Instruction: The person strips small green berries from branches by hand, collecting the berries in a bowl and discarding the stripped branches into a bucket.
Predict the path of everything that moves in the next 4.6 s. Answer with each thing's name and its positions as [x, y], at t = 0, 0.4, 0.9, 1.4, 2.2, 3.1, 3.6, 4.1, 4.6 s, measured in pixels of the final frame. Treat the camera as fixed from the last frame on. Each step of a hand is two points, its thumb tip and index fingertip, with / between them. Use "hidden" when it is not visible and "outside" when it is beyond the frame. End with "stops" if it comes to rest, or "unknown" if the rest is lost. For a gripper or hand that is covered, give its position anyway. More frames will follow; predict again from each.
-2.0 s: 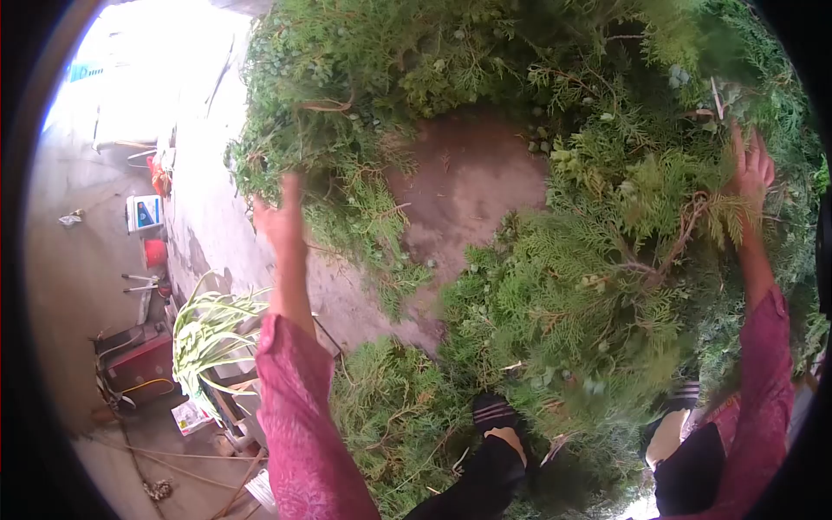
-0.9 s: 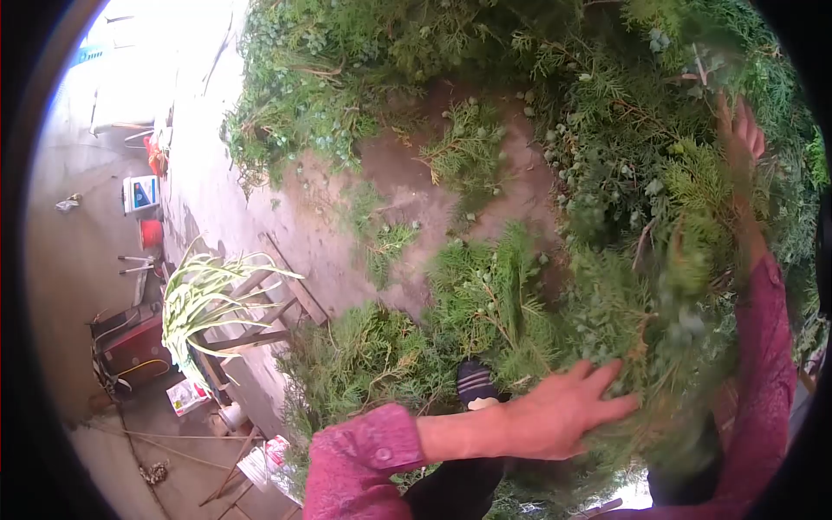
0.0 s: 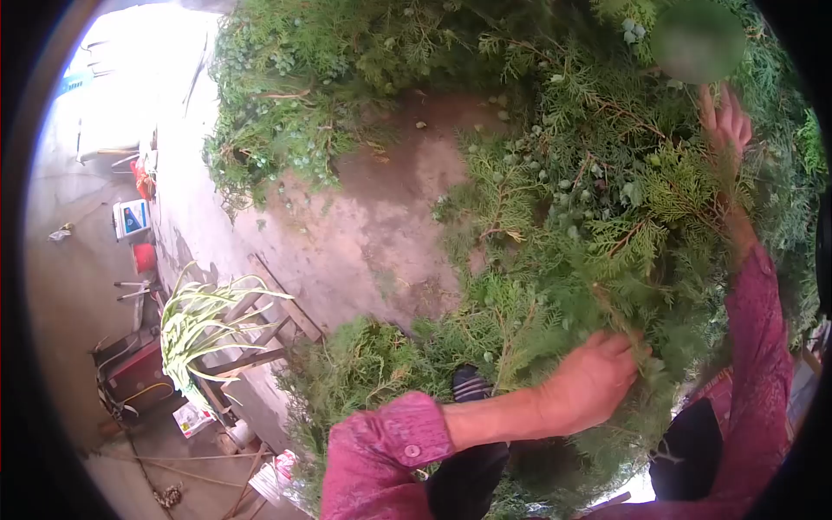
large cypress branch: [591, 305] [576, 350] [576, 350] hidden hidden hidden hidden hidden hidden
cypress sprig with berries: hidden [467, 186] [489, 181] [579, 354] hidden hidden hidden hidden hidden
left hand: [620, 380]/[637, 347] [397, 195]/[383, 197] [490, 209]/[484, 193] [559, 437]/[570, 423] unknown
right hand: [726, 108]/[702, 73] [715, 98]/[706, 73] [712, 98]/[704, 78] [733, 166]/[714, 107] unknown

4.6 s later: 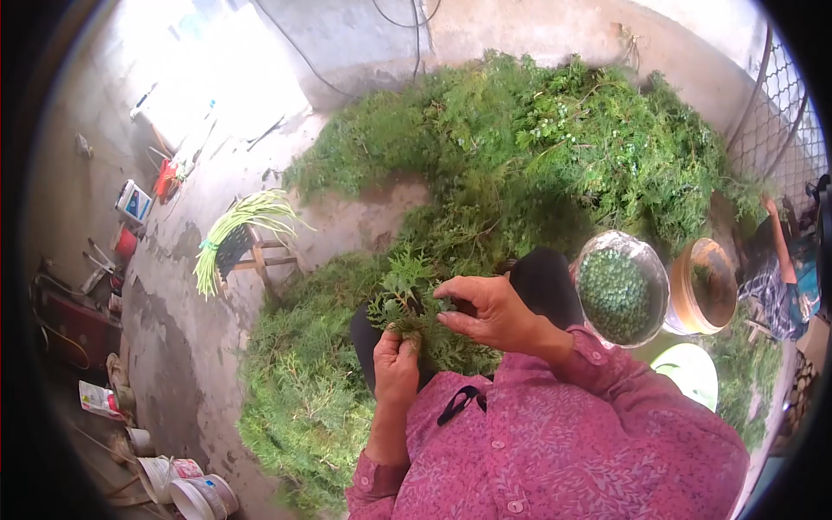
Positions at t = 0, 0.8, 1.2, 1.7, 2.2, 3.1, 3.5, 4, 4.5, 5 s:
cypress sprig with berries: [410, 302] [427, 321] [399, 325] [411, 328] [410, 336] [433, 361] [436, 370] [437, 390] [309, 360] hidden
handful of green berries: hidden [513, 300] [478, 342] [470, 339] [503, 310] [473, 288] [471, 319] [468, 355] [559, 280] hidden
left hand: [414, 334]/[418, 320] [419, 341]/[422, 332] [387, 334]/[390, 331] [398, 341]/[399, 337] [405, 353]/[406, 347] [423, 375]/[426, 367] [432, 377]/[439, 365] [434, 392]/[437, 386] [313, 388]/[316, 384] [268, 417]/[251, 421]
right hand: [445, 317]/[440, 292] [517, 300]/[510, 295] [469, 324]/[463, 328] [462, 345]/[460, 339] [511, 307]/[502, 301] [469, 277]/[464, 281] [450, 330]/[436, 334] [470, 367]/[459, 365] [559, 270]/[557, 268] [633, 283]/[634, 274]

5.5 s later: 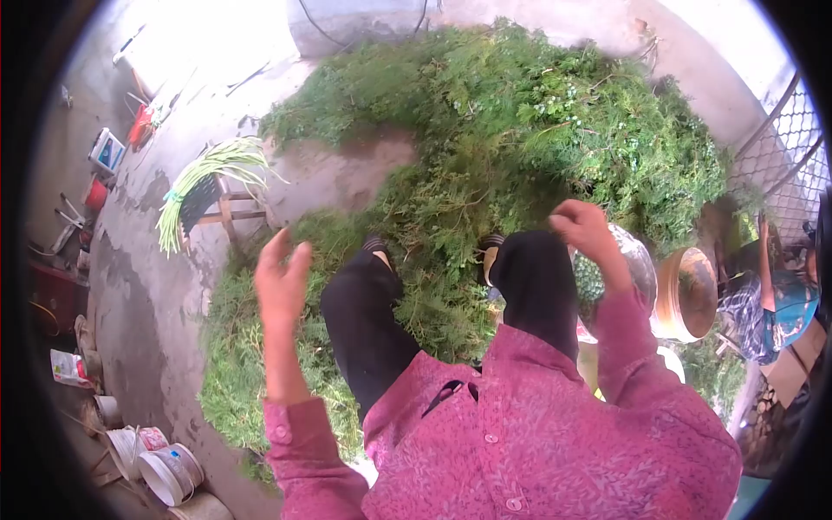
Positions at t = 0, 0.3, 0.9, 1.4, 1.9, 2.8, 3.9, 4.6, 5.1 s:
bushy cypress sprig: hidden [449, 190] [435, 196] [404, 155] [410, 155] [401, 156] [384, 156] stops
handful of green berries: hidden hidden hidden hidden hidden [413, 151] [444, 120] [428, 125] [425, 130]
left hand: [302, 251]/[284, 235] [385, 185]/[372, 177] [394, 158]/[397, 160] [416, 169]/[424, 184] [399, 165]/[397, 169] [402, 172]/[401, 166] [380, 165]/[377, 162] stops
right hand: [556, 219]/[557, 219] [482, 199]/[485, 192] [460, 204]/[469, 207] [436, 170]/[439, 177] [417, 178]/[419, 174] [410, 157]/[410, 149] [439, 114]/[439, 117] [432, 120]/[427, 122] [408, 140]/[399, 141]

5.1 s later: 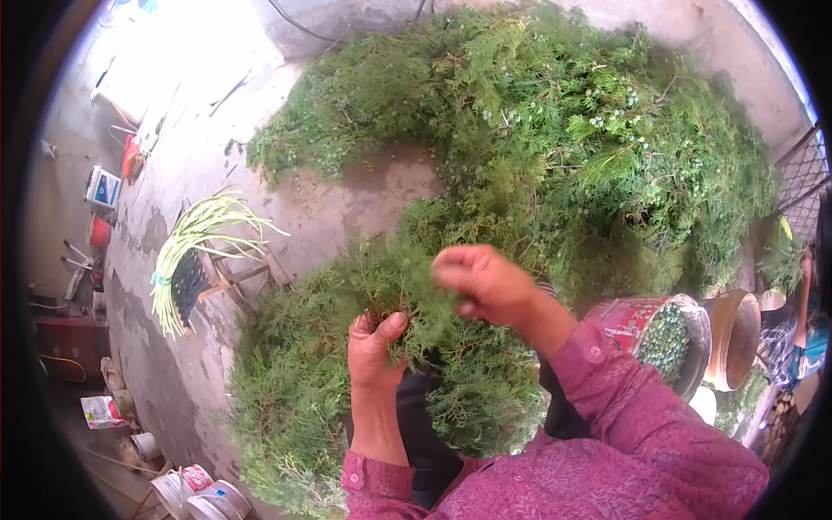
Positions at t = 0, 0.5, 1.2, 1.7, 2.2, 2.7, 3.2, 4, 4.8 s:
bushy cypress sprig: [403, 292] [418, 295] [416, 313] [422, 312] [420, 306] [442, 326] [443, 330] [413, 288] [411, 299]
handful of green berries: [471, 250] [467, 259] [493, 239] [497, 237] [502, 236] [460, 266] [494, 263] hidden [492, 261]
left hand: [399, 318]/[394, 301] [425, 325]/[415, 304] [417, 341]/[409, 314] [423, 340]/[413, 308] [425, 339]/[415, 317] [445, 343]/[438, 326] [429, 337]/[424, 320] [428, 313]/[426, 300] [399, 313]/[420, 328]
right hand: [445, 284]/[429, 274] [450, 270]/[446, 268] [493, 226]/[475, 233] [447, 258]/[436, 267] [492, 211]/[482, 209] [450, 286]/[437, 266] [479, 237]/[481, 252] [434, 299]/[432, 284] [486, 237]/[471, 249]

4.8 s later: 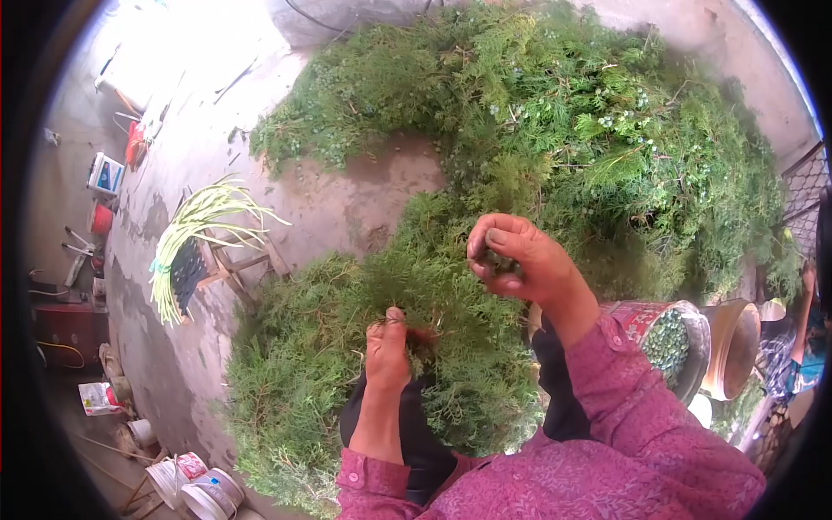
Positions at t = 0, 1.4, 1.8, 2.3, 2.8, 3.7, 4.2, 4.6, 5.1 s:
bushy cypress sprig: [410, 296] [484, 424] outside [231, 480] hidden hidden hidden hidden hidden
small cypress twig: hidden hidden hidden hidden hidden [450, 303] [449, 302] [430, 294] [418, 303]
left hand: [397, 310]/[418, 326] [459, 414]/[463, 396] outside [263, 491]/[256, 479] [344, 449]/[316, 428] [429, 338]/[404, 301] [449, 315]/[452, 312] [412, 285]/[413, 286] [410, 296]/[413, 295]
right hand: [490, 237]/[474, 248] [499, 413]/[484, 410] [702, 418]/[702, 403] [684, 382]/[687, 372] [599, 366]/[597, 348] [469, 296]/[462, 295] [491, 293]/[471, 291] [461, 297]/[462, 287] [432, 299]/[438, 295]

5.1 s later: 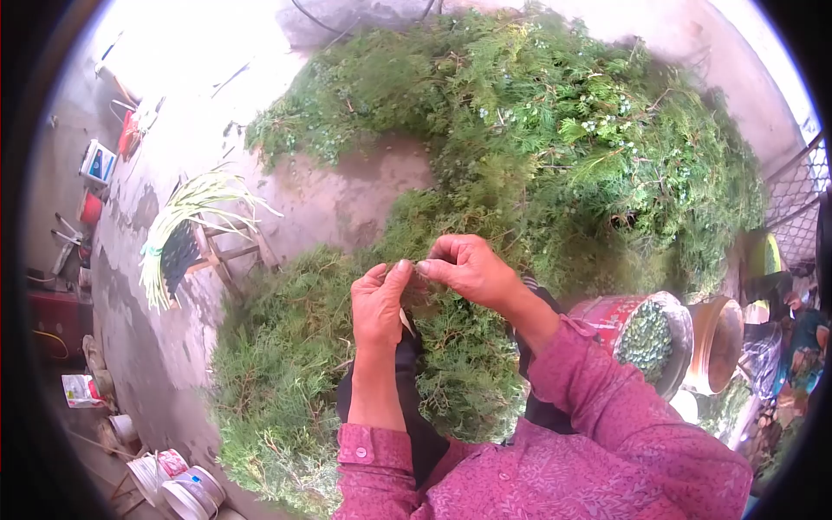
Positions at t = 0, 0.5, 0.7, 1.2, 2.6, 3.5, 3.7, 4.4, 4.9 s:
small cypress twig: [411, 273] [387, 268] [384, 269] [357, 264] hidden hidden hidden hidden hidden
long-stemmed cypress sprig: hidden hidden hidden hidden hidden [481, 310] [473, 295] [439, 280] [380, 274]
left hand: [404, 266]/[406, 266] [360, 254]/[361, 259] [366, 254]/[367, 258] [331, 252]/[340, 254] [307, 275]/[270, 270] [378, 248]/[355, 236] [401, 256]/[381, 239] [409, 268]/[409, 262] [338, 254]/[341, 249]
right hand: [425, 266]/[430, 265] [407, 265]/[404, 259] [397, 262]/[396, 275] [390, 292]/[390, 289] [579, 225]/[576, 215] [508, 332]/[514, 326] [497, 313]/[507, 312] [490, 220]/[461, 224] [449, 245]/[446, 214]

